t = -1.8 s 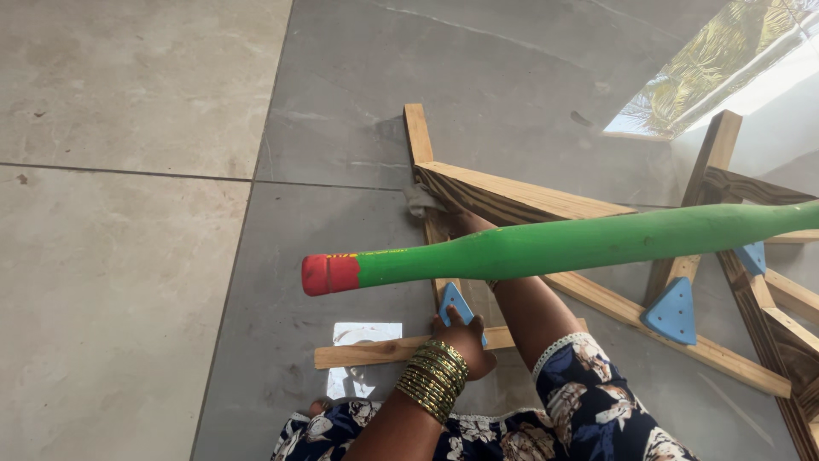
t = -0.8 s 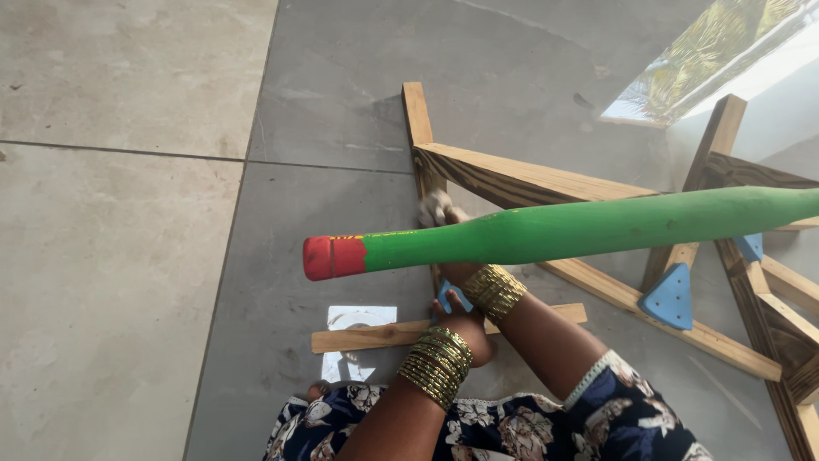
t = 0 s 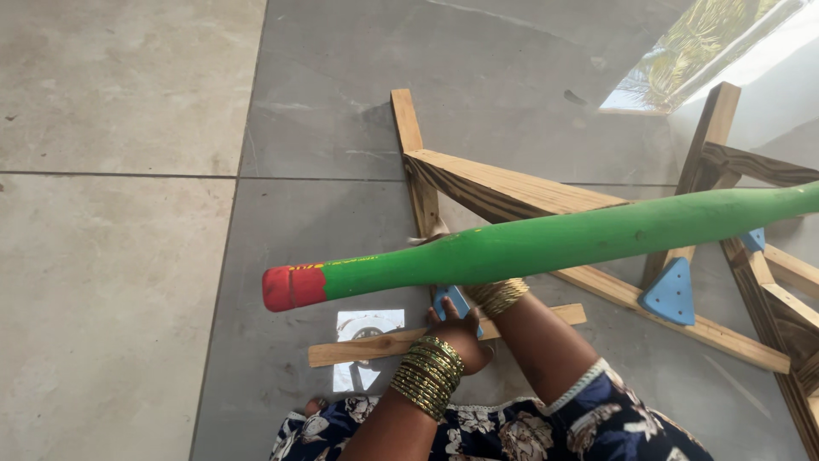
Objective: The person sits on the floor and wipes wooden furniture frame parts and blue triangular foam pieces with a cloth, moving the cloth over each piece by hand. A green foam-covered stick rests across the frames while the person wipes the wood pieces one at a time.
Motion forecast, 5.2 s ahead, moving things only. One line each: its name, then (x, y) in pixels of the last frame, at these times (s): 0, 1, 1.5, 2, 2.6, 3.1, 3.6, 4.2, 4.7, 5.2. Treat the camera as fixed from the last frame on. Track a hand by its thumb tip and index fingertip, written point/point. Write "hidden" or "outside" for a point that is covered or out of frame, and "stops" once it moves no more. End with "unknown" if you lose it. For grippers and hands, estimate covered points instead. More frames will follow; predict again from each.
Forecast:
grey-white cloth: (433, 236) (453, 255) (442, 254) (457, 300) (509, 298) (488, 308) (505, 296) (475, 320) (445, 298) (432, 294)
left hand: (490, 350)/(473, 303) (468, 333)/(457, 300) (452, 352)/(430, 301) (440, 348)/(428, 304) (454, 367)/(435, 323) (451, 362)/(425, 313) (446, 346)/(431, 317) (446, 309)/(426, 288) (459, 304)/(421, 283) (462, 298)/(410, 278)
right hand: (434, 261)/(427, 238) (463, 280)/(451, 261) (446, 283)/(441, 261) (460, 340)/(459, 313) (518, 306)/(513, 289) (465, 333)/(474, 304) (501, 323)/(499, 299) (493, 336)/(480, 305) (439, 339)/(440, 314) (428, 341)/(428, 305)

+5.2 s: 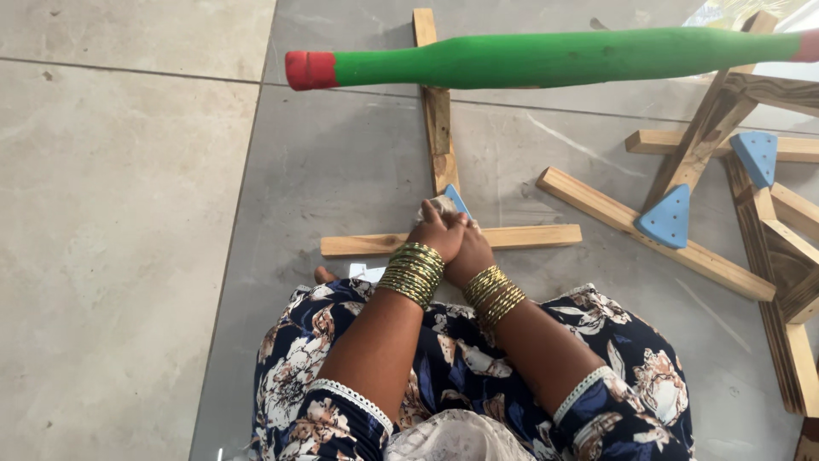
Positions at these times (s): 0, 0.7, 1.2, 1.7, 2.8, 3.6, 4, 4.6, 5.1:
grey-white cloth: (438, 207) (374, 216) (323, 224) (412, 226) (545, 217) (523, 220) (471, 226) (515, 216) (488, 254)
left hand: (466, 214)/(418, 195) (466, 209)/(422, 195) (497, 231)/(466, 208) (488, 224)/(461, 198) (460, 271)/(448, 218) (468, 267)/(452, 219) (475, 273)/(458, 223) (476, 264)/(460, 217) (467, 256)/(458, 214)
right hand: (430, 250)/(433, 218) (425, 264)/(422, 243) (322, 276)/(312, 239) (417, 243)/(419, 218) (542, 241)/(551, 212) (522, 221)/(532, 218) (479, 227)/(463, 222) (508, 234)/(512, 215) (487, 266)/(499, 253)

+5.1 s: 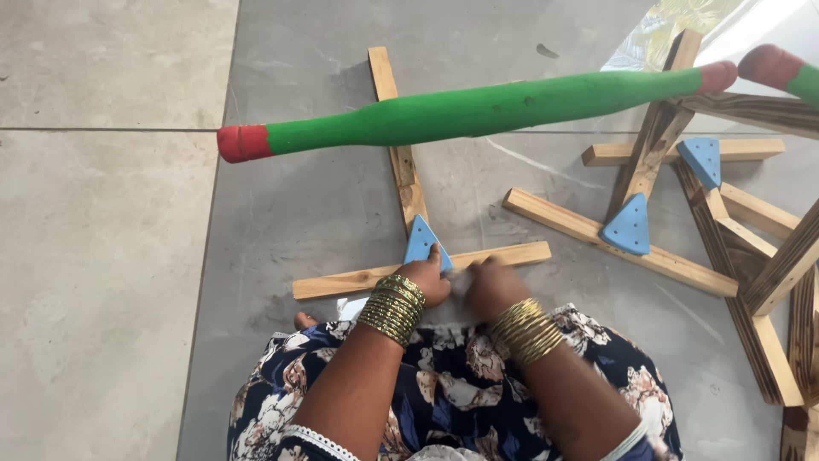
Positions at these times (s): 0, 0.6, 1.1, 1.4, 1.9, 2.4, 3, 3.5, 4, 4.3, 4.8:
grey-white cloth: (463, 278) (454, 249) (416, 217) (406, 200) (453, 230) (428, 223) (409, 151) (389, 136) (436, 129) (463, 125) (423, 163)
left hand: (442, 282)/(430, 240) (447, 289)/(436, 244) (462, 302)/(449, 257) (465, 303)/(449, 261) (457, 270)/(430, 240) (408, 212)/(431, 205) (468, 289)/(446, 255) (471, 291)/(447, 249) (475, 298)/(456, 256) (472, 299)/(449, 261) (472, 302)/(449, 263)
right hand: (464, 290)/(475, 276) (456, 246)/(451, 245) (440, 229)/(413, 213) (431, 200)/(402, 182) (473, 232)/(454, 231) (425, 239)/(417, 210) (386, 180)/(384, 165) (375, 173)/(369, 158) (403, 224)/(399, 212) (446, 158)/(444, 142) (423, 180)/(410, 163)

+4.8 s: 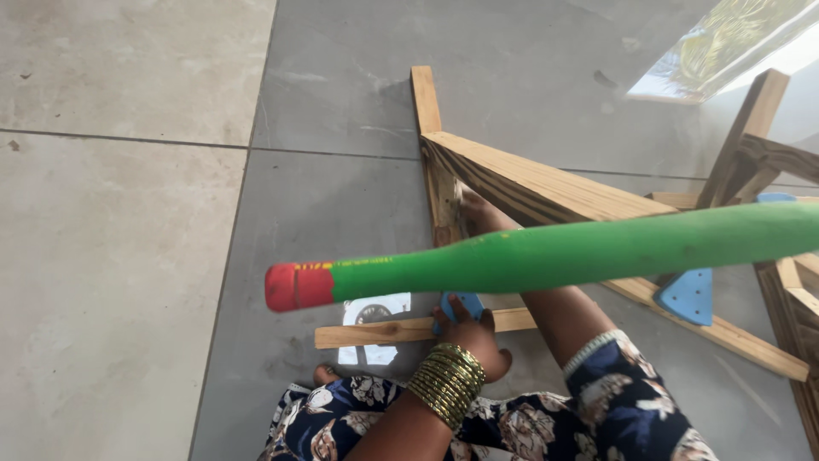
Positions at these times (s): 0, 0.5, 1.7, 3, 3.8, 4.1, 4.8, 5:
grey-white cloth: (462, 196) (431, 253) (453, 256) (388, 335) (457, 317) (480, 311) (553, 306) (568, 304)
left hand: (507, 357)/(482, 308) (501, 349)/(478, 301) (493, 361)/(480, 314) (485, 316)/(474, 278) (468, 327)/(458, 291) stops
right hand: (460, 214)/(447, 194) (447, 241)/(441, 227) (473, 277)/(457, 263) (418, 359)/(401, 340) (486, 355)/(478, 325) (479, 319)/(490, 287) (554, 337)/(558, 291) (507, 319)/(500, 293)

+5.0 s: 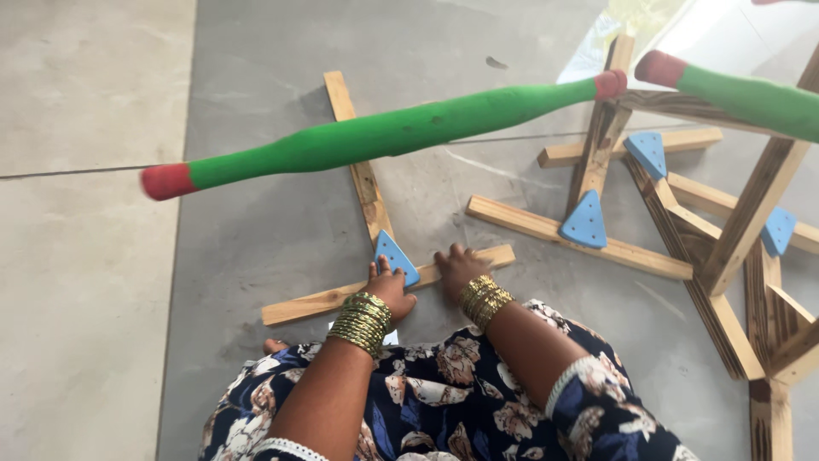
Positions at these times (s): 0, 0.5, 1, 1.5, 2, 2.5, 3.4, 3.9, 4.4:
grey-white cloth: (488, 251) (493, 167) (322, 138) (545, 118) (259, 170) (214, 174) (547, 129) (452, 194) (416, 188)
left hand: (414, 297)/(397, 265) (415, 241)/(416, 213) (285, 235)/(257, 159) (274, 236)/(245, 157) (238, 266)/(233, 195) (176, 239)/(231, 161) (168, 258)/(215, 168) (323, 223)/(342, 157) (343, 205)/(371, 159)
right hand: (446, 280)/(437, 259) (513, 193)/(512, 180) (277, 195)/(253, 165) (507, 126)/(538, 116) (215, 238)/(165, 198) (190, 222)/(131, 185) (523, 115)/(545, 81) (482, 195)/(511, 152) (463, 153)/(424, 140)

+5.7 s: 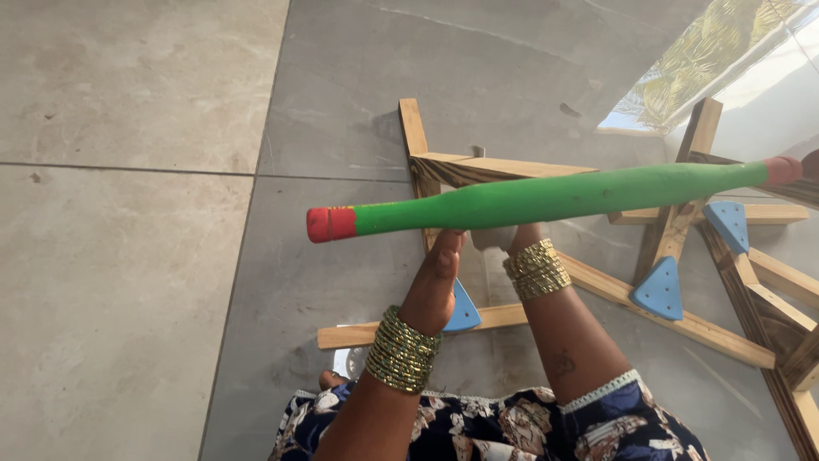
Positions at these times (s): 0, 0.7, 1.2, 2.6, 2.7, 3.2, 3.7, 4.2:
grey-white cloth: (490, 234) (464, 192) (430, 212) (430, 234) (434, 189) (430, 173) (438, 166) (410, 190)
left hand: (449, 250)/(468, 211) (460, 253)/(480, 208) (516, 284)/(523, 236) (439, 229)/(426, 207) (449, 220)/(433, 195) (450, 207)/(446, 190) (443, 191)/(435, 178) (413, 185)/(413, 176)
right hand: (476, 197)/(471, 174) (453, 195)/(457, 161) (439, 204)/(443, 179) (539, 263)/(547, 228) (595, 259)/(631, 227) (498, 264)/(515, 197) (509, 276)/(508, 233) (503, 281)/(500, 266)

